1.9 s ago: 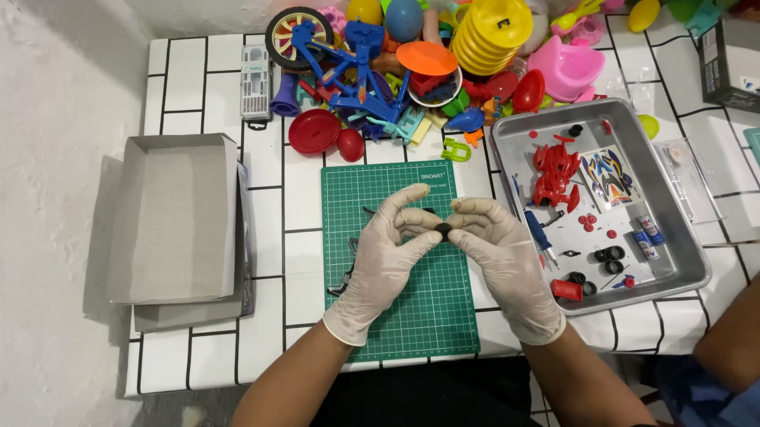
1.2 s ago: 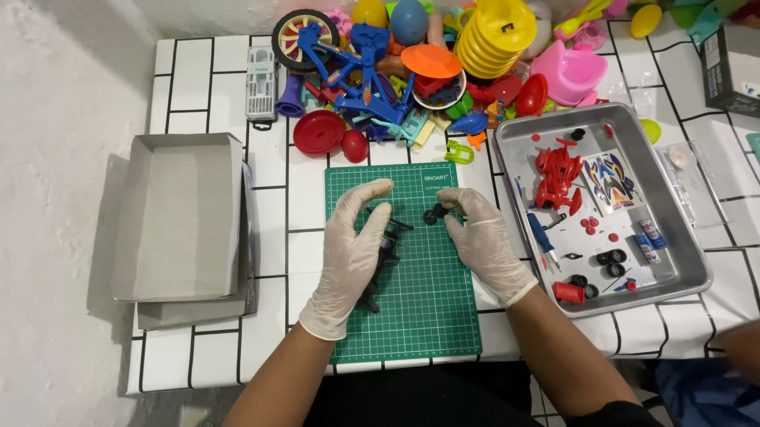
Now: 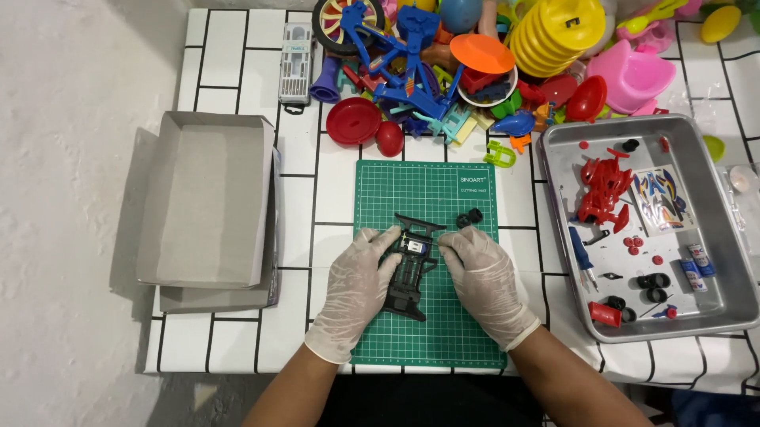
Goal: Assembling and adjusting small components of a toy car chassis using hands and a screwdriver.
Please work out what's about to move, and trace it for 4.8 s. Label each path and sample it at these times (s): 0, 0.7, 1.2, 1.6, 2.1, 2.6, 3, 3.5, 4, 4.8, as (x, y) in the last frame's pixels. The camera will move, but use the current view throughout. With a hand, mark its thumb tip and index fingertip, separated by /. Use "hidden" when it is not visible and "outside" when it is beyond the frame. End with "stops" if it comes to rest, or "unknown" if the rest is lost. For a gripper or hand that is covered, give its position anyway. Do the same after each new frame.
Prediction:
small black wheel: (659, 280) (659, 280) (659, 280) (659, 280) (659, 280) (659, 280) (659, 280) (665, 281) (680, 273) (606, 254)
left hand: (399, 255)/(399, 229) (402, 257)/(403, 228) (401, 258)/(402, 228) (397, 259)/(396, 225) (433, 288)/(403, 238) (425, 265)/(393, 219) (566, 305)/(547, 216) (642, 286)/(640, 268) (652, 273)/(654, 263) (604, 251)/(610, 234)
right hand: (443, 247)/(440, 247) (440, 247)/(439, 245) (439, 245)/(437, 243) (439, 248)/(438, 242) (461, 265)/(459, 250) (598, 274)/(598, 290) (681, 286)/(668, 267) (655, 287)/(642, 269) (677, 275)/(686, 265) (604, 260)/(615, 249)

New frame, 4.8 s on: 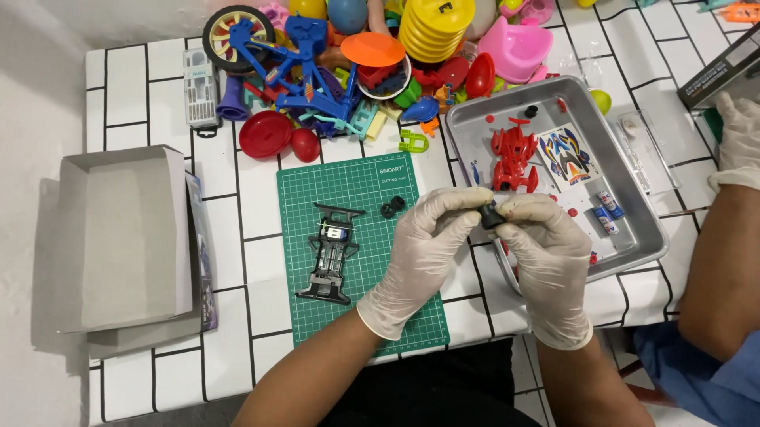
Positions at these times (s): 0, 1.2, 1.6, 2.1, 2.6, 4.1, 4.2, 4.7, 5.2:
small black wheel: (490, 216) (477, 226) (475, 230) (457, 221) (427, 245) (403, 215) stops
left hand: (485, 213)/(487, 196) (474, 238)/(471, 207) (473, 237)/(472, 213) (452, 225)/(438, 190) (424, 252)/(410, 220) (495, 212)/(500, 198) (496, 210)/(500, 198) (501, 196)/(503, 175) (501, 189)/(500, 167)
right hand: (494, 222)/(504, 210) (474, 234)/(486, 211) (477, 238)/(481, 227) (478, 221)/(488, 196) (423, 246)/(430, 230) (562, 253)/(562, 237) (566, 246)/(559, 232) (522, 203)/(511, 185) (520, 192)/(516, 165)

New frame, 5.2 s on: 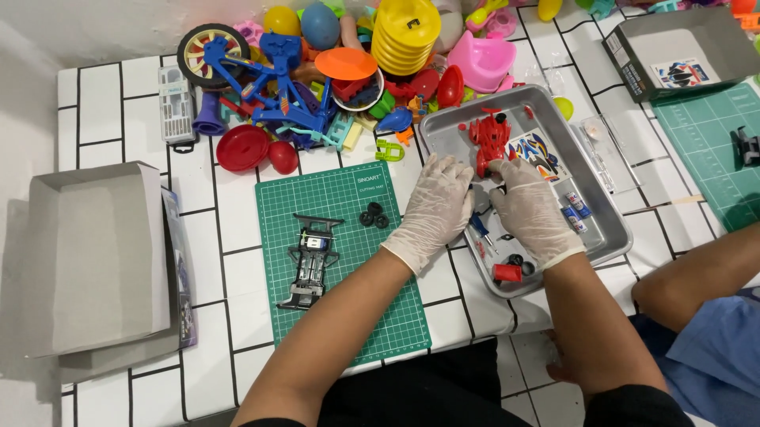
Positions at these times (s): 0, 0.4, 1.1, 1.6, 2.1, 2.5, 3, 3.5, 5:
small black wheel: hidden hidden hidden (519, 196) (442, 223) (420, 229) (410, 234) (411, 253) (386, 298)
left hand: (475, 191)/(472, 171) (479, 194)/(481, 167) (481, 204)/(485, 188) (488, 191)/(494, 178) (443, 233)/(442, 210) (422, 238)/(415, 216) (415, 237)/(412, 221) (418, 266)/(399, 225) (386, 301)/(375, 267)
right hand: (493, 194)/(489, 168) (493, 199)/(487, 174) (489, 206)/(484, 186) (516, 196)/(525, 179) (442, 230)/(447, 209) (433, 236)/(445, 205) (410, 250)/(425, 226) (417, 263)/(422, 233) (399, 308)/(404, 283)

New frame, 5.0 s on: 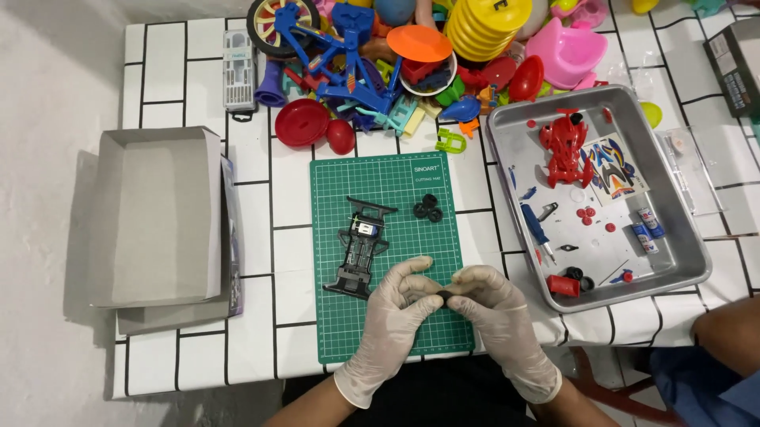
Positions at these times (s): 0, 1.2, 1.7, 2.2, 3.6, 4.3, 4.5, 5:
black toy car chassis: (361, 247) (361, 247) (364, 244) (366, 241) (381, 247) (380, 246) (380, 247) (389, 260)
small black wheel: (445, 295) hidden (411, 237) (411, 232) (415, 230) (419, 229) (420, 230) (417, 236)
left hand: (442, 297)/(431, 261) (419, 270)/(400, 235) (387, 265)/(335, 216) (380, 258)/(348, 216) (395, 264)/(357, 209) (397, 262)/(358, 205) (396, 263)/(358, 206) (389, 264)/(373, 225)
right hand: (450, 305)/(458, 281) (415, 282)/(413, 260) (409, 248)/(411, 225) (409, 243)/(412, 221) (415, 238)/(414, 219) (419, 238)/(419, 217) (420, 236)/(420, 216) (417, 242)/(417, 222)

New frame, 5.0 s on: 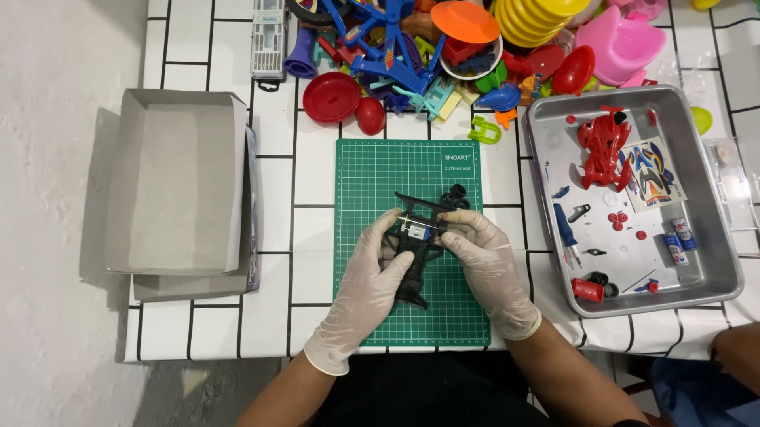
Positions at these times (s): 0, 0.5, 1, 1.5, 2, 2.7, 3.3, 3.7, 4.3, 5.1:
black toy car chassis: (412, 250) (403, 268) (403, 268) (402, 269) (403, 268) (410, 272) (405, 267) (427, 214) (377, 192) (382, 183)
small black wheel: (442, 228) (430, 239) (438, 241) (439, 242) (442, 245) (442, 253) (450, 242) (455, 234) (384, 238) (382, 226)
left hand: (413, 255)/(398, 213) (384, 237)/(393, 232) (382, 239)/(387, 238) (384, 241)/(388, 239) (384, 242)/(388, 238) (388, 247)/(392, 245) (406, 234)/(405, 214) (393, 241)/(379, 194) (362, 181)/(399, 154) (382, 174)/(404, 154)
right hand: (441, 234)/(442, 214) (429, 249)/(430, 225) (441, 241)/(433, 223) (446, 241)/(434, 228) (450, 246)/(440, 230) (445, 255)/(441, 234) (426, 250)/(424, 230) (460, 227)/(455, 206) (441, 239)/(432, 213) (463, 207)/(466, 181)

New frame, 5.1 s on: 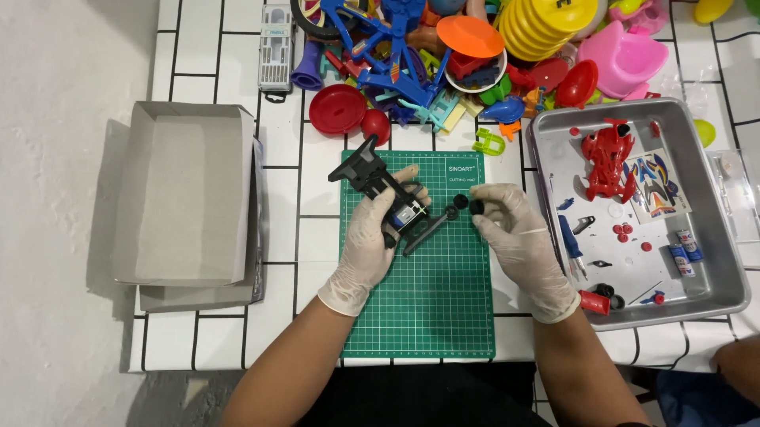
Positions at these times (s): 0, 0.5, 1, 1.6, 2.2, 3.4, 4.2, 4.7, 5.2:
black toy car chassis: (391, 197) (399, 205) stops
small black wheel: (477, 206) (453, 222) (445, 227) (457, 210) (464, 209) (440, 224) (436, 226) stops
left hand: (390, 188)/(412, 168) (405, 200)/(416, 172) (396, 191)/(419, 185) (397, 190)/(414, 188) (390, 190)/(414, 180) (397, 189)/(418, 181) (393, 193)/(417, 184) (390, 191)/(413, 187) (395, 188)/(416, 190)
right hand: (470, 220)/(473, 194) (447, 233)/(450, 209) (445, 235)/(444, 212) (464, 216)/(456, 195) (477, 207)/(463, 208) (442, 231)/(446, 226) (435, 236)/(438, 217) stops

